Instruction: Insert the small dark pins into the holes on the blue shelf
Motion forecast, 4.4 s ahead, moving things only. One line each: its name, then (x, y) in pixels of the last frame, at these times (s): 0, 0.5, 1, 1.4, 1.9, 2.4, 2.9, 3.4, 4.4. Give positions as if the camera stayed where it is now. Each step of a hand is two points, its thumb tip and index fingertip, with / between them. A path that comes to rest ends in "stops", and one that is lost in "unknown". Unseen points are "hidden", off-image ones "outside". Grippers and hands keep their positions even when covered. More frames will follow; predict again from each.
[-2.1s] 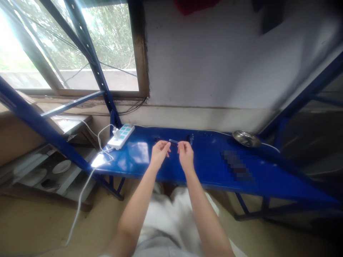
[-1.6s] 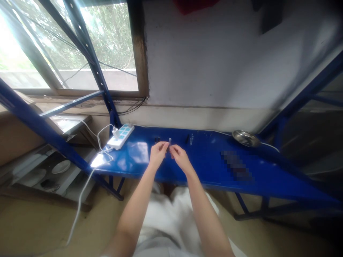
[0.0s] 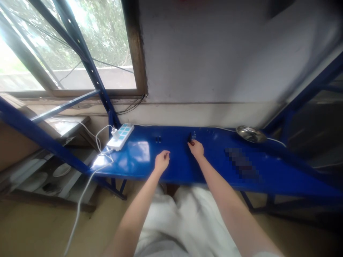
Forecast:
small dark pin with silver tip: (160, 139) (160, 139) (160, 139) (160, 139) (160, 139) (161, 140) (162, 139) (174, 143) (167, 145)
left hand: (167, 155)/(171, 153) (167, 155)/(171, 153) (167, 155)/(170, 153) (166, 155)/(170, 154) (166, 155)/(170, 153) (164, 146)/(160, 137) (161, 143)/(159, 136) (172, 141)/(173, 141) (167, 143)/(167, 147)
right hand: (189, 143)/(189, 145) (190, 144)/(190, 144) (192, 144)/(193, 145) (192, 144)/(193, 145) (195, 146)/(198, 144) (198, 150)/(197, 147) (196, 149)/(196, 146) (183, 143)/(180, 150) (168, 148)/(168, 150)

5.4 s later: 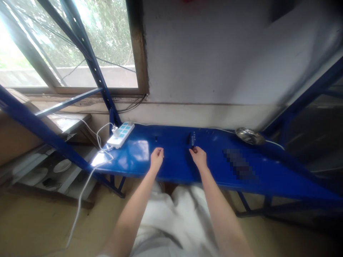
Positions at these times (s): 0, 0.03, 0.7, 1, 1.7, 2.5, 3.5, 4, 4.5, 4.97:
small dark pin with silver tip: (156, 138) (156, 138) (156, 138) (156, 138) (156, 138) (156, 138) (167, 146) (163, 143) (170, 145) (187, 148)
left hand: (163, 150)/(164, 150) (163, 150)/(164, 150) (163, 151)/(164, 151) (162, 151)/(164, 151) (160, 150)/(160, 148) (157, 140)/(159, 137) (162, 141)/(164, 149) (165, 143)/(163, 149) (169, 143)/(168, 146) (163, 146)/(164, 149)
right hand: (190, 149)/(192, 152) (191, 149)/(192, 152) (188, 146)/(188, 148) (188, 147)/(190, 149) (191, 148)/(193, 148) (184, 147)/(183, 146) (173, 145)/(174, 155) (168, 147)/(167, 149) (166, 149)/(167, 152) (183, 147)/(183, 147)

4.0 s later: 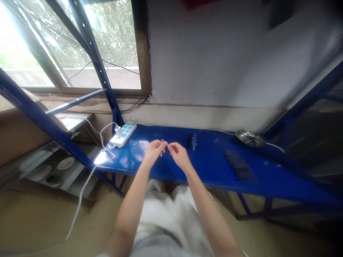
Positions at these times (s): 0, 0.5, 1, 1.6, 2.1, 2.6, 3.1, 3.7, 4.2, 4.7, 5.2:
small dark pin with silver tip: (165, 143) (171, 144) (188, 149) (191, 151) (193, 151) (193, 152) (192, 152) (187, 149) (181, 146) (178, 145) (175, 145)
left hand: (167, 142)/(164, 148) (171, 143)/(170, 146) (164, 146)/(165, 149) (166, 149)/(167, 152) (166, 149)/(167, 152) (183, 156)/(187, 148) (187, 150)/(188, 149) (180, 141)/(179, 141) (176, 141)/(176, 140) (176, 144)/(176, 143) (176, 147)/(176, 145)
right hand: (169, 146)/(168, 149) (168, 149)/(169, 151) (184, 148)/(184, 147) (188, 150)/(188, 152) (190, 151)/(192, 153) (191, 151)/(193, 153) (191, 152)/(193, 153) (187, 149)/(186, 150) (181, 147)/(180, 148) (181, 146)/(182, 147) (178, 148)/(178, 151)

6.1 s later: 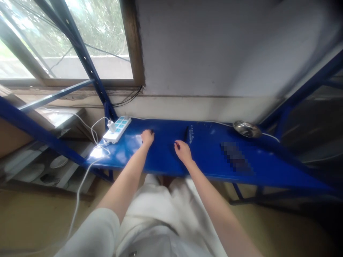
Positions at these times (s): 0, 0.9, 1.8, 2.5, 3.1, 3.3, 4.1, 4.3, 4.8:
small dark pin with silver tip: (189, 140) (189, 140) (190, 141) (188, 142) (188, 142) (186, 143) (182, 143) (173, 137) (158, 131)
left hand: (153, 133)/(152, 134) (162, 141)/(163, 138) (183, 140)/(184, 139) (182, 139)/(182, 138) (183, 140)/(183, 139) (184, 143)/(185, 142) (164, 140)/(166, 139) (157, 142)/(158, 141) (152, 142)/(154, 142)
right hand: (176, 144)/(174, 141) (180, 143)/(178, 143) (190, 142)/(191, 142) (188, 143)/(189, 145) (188, 143)/(188, 145) (187, 144)/(187, 144) (181, 143)/(180, 142) (172, 139)/(171, 139) (158, 134)/(158, 134)

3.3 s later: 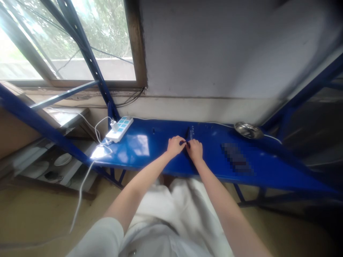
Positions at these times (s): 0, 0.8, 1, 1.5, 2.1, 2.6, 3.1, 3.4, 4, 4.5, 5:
small dark pin with silver tip: (186, 143) (183, 143) (174, 137) (160, 131) (157, 131) stops
left hand: (185, 142)/(186, 142) (166, 140)/(167, 139) (158, 142)/(159, 140) (153, 142)/(155, 142) (153, 142)/(156, 142) (153, 142)/(156, 142) (158, 143)/(160, 144) (167, 146)/(169, 145) (185, 140)/(188, 134) (184, 136)/(184, 136) (182, 135)/(183, 135)
right hand: (188, 144)/(188, 144) (182, 143)/(181, 142) (173, 139)/(172, 139) (159, 134)/(160, 134) (157, 134)/(157, 134) (158, 135)/(158, 133) (184, 136)/(184, 136) (194, 140)/(196, 136) (190, 139)/(192, 139) (191, 139)/(191, 139) (188, 139)/(188, 141)

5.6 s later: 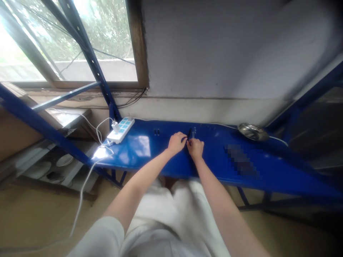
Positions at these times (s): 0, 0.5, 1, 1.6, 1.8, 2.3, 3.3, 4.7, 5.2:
small dark pin with silver tip: (189, 140) (187, 140) (177, 131) (162, 131) stops
small dark pin with silver tip: (192, 136) (192, 136) (192, 136) (192, 136) (192, 136) (192, 136) (192, 136) (181, 139) (180, 139)
left hand: (186, 139)/(187, 138) (185, 141)/(186, 140) (176, 129)/(177, 130) (161, 129)/(162, 129) (161, 129)/(162, 129) (160, 130)/(162, 130) (186, 138)/(191, 132) (173, 141)/(173, 140) (172, 141)/(172, 140)
right hand: (189, 142)/(189, 143) (187, 142)/(187, 143) (187, 141)/(187, 140) (187, 140)/(187, 141) (187, 140)/(187, 141) (187, 140)/(187, 142) (191, 141)/(190, 141) (184, 143)/(180, 141) (183, 143)/(179, 142)

